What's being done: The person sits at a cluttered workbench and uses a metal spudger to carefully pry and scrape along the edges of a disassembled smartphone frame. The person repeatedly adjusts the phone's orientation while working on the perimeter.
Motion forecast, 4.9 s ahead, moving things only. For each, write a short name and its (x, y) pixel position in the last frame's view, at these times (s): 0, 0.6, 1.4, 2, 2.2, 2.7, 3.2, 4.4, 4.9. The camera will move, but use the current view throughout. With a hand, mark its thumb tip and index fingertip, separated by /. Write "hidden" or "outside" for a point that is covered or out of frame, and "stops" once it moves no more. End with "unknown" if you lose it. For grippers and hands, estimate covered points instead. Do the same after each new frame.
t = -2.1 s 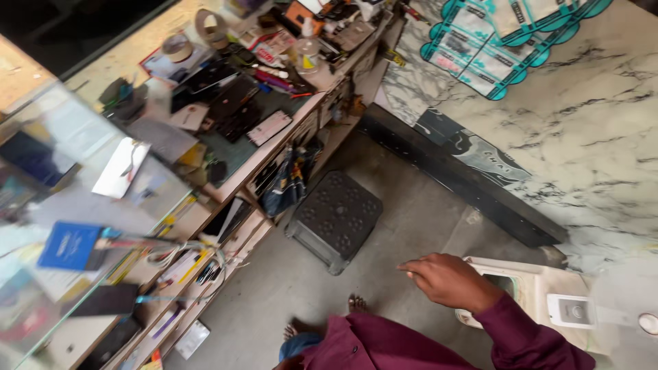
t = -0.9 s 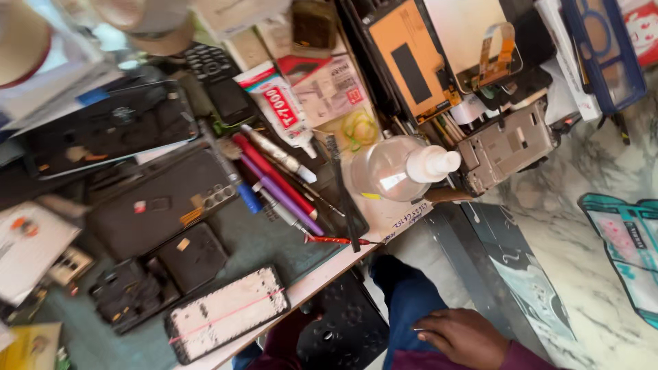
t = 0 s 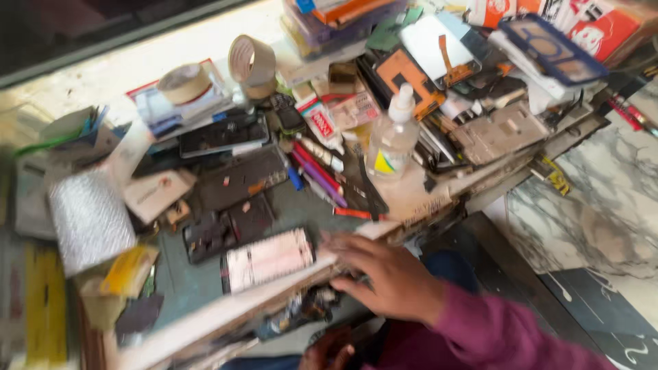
smartphone frame with pink rubber band: (267, 260) (288, 260) (477, 332) (463, 354) (456, 355) (455, 358) (455, 360) (449, 358) (449, 359)
metal tweezers (prying tool): hidden hidden hidden (544, 355) (541, 362) (531, 363) (553, 343) (526, 346) (519, 344)
left hand: (351, 346)/(346, 325) (310, 338)/(299, 305) (449, 333)/(453, 285) (449, 358)/(454, 316) (444, 353)/(452, 316) (449, 355)/(453, 321) (447, 356)/(451, 323) stops
right hand: (337, 284)/(325, 243) (319, 283)/(309, 205) (598, 334)/(566, 294) (511, 354)/(511, 333) (506, 360)/(504, 340) (500, 359)/(496, 345) (521, 329)/(523, 321) (494, 342)/(493, 333) (488, 347)/(489, 336)

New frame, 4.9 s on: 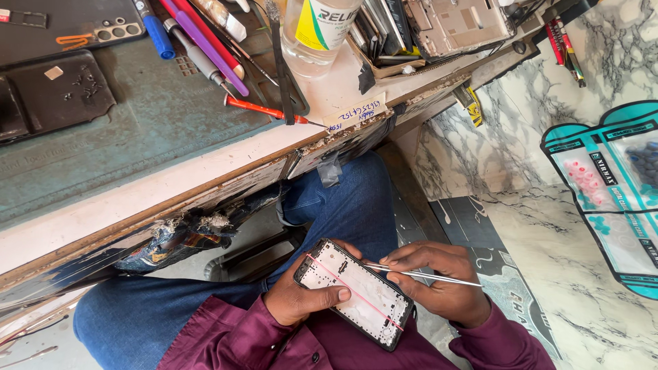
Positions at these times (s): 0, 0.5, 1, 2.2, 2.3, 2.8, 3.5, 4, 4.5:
metal tweezers (prying tool): (424, 275) (438, 264) (505, 217) (443, 250) (448, 248) (439, 277) (423, 288) (420, 303) (415, 291)
left hand: (348, 293)/(356, 257) (344, 292)/(356, 255) (344, 294)/(356, 256) (335, 318)/(352, 254) (331, 333)/(353, 259) (344, 296)/(357, 248) (347, 295)/(358, 259) (353, 310)/(360, 270) (350, 309)/(357, 268)
right hand: (393, 279)/(396, 269) (406, 258)/(407, 252) (463, 212)/(469, 206) (421, 255)/(414, 235) (424, 252)/(418, 232) (402, 275)/(406, 262) (385, 282)/(393, 274) (379, 288)/(392, 285) (376, 283)/(384, 274)

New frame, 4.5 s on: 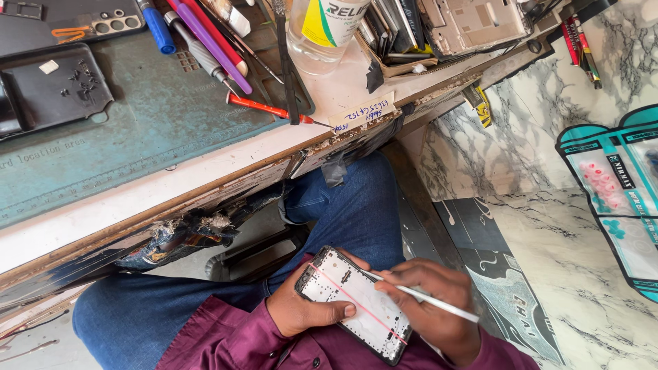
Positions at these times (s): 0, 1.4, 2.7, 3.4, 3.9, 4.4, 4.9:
metal tweezers (prying tool): (423, 296) (420, 312) (426, 308) (428, 286) (448, 296) (463, 296) (387, 299)
left hand: (356, 312)/(363, 270) (356, 312)/(362, 270) (361, 323)/(368, 276) (362, 317)/(367, 273) (361, 315)/(371, 272) (361, 318)/(371, 267) (369, 321)/(370, 256)
right hand: (383, 287)/(391, 278) (380, 291)/(387, 287) (381, 290)/(395, 289) (389, 281)/(396, 271) (410, 288)/(418, 278) (411, 271)/(397, 264) (370, 268)/(378, 265)

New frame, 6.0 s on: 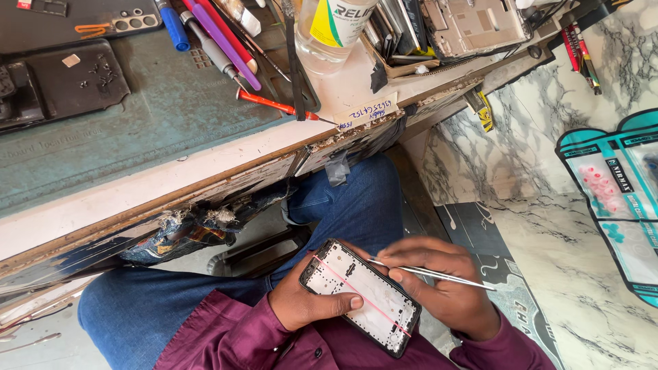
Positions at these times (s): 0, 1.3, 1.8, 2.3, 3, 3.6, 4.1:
smartphone frame with pink rubber band: (361, 298) (355, 296) (359, 297) (358, 297) (365, 303) (353, 267) (305, 199)
metal tweezers (prying tool): (432, 274) (424, 290) (428, 280) (419, 302) (420, 291) (419, 258) (435, 173)
left hand: (359, 304)/(365, 262) (356, 303)/(361, 264) (357, 300)/(364, 264) (359, 302)/(363, 263) (366, 309)/(359, 269) (356, 275)/(348, 228) (298, 196)/(307, 150)
right hand: (394, 275)/(387, 262) (382, 278)/(378, 267) (388, 274)/(386, 264) (386, 286)/(375, 269) (384, 277)/(378, 264) (375, 243)/(372, 227) (385, 166)/(373, 141)

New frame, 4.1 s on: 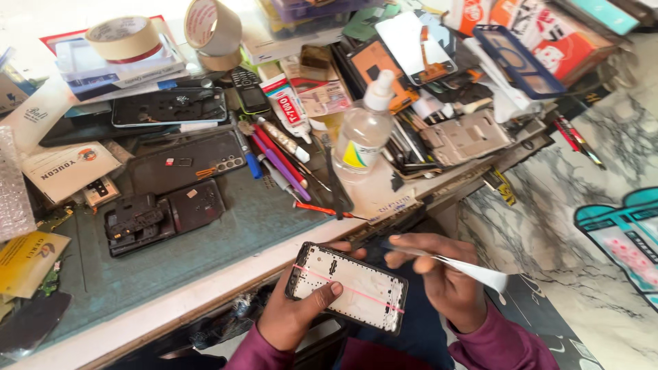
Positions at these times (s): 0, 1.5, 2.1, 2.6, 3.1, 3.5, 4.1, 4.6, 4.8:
smartphone frame with pink rubber band: (347, 288) (311, 280) (309, 277) (310, 275) stops
metal tweezers (prying tool): (450, 263) (359, 266) (364, 267) (352, 265) (348, 266) (348, 266) (345, 259) (327, 257) (329, 256)
left hand: (341, 286)/(346, 247) (313, 269)/(326, 267) (312, 266)/(331, 271) (313, 266)/(330, 268) (314, 266)/(330, 270) (314, 265)/(327, 267) (315, 266)/(326, 264) stops
right hand: (408, 259)/(397, 238) (341, 269)/(337, 250) (344, 270)/(340, 256) (328, 263)/(330, 252) (325, 263)/(329, 254) (322, 261)/(328, 252) (318, 257)/(324, 247) (308, 256)/(310, 245) (310, 255)/(309, 243)

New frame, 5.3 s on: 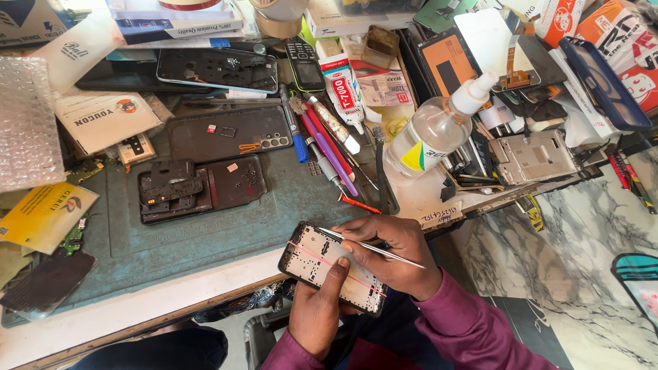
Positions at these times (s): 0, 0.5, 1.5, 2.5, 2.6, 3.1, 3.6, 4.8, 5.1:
metal tweezers (prying tool): (372, 248) (367, 251) (365, 254) (370, 241) (375, 248) (370, 254) (377, 250) (361, 236) (358, 238)
right hand: (349, 248)/(354, 242) (343, 248)/(346, 241) (337, 249)/(342, 239) (341, 236)/(342, 226) (347, 243)/(348, 232) (344, 249)/(345, 239) (349, 246)/(352, 235) (334, 235)/(334, 227) (333, 235)/(337, 229)

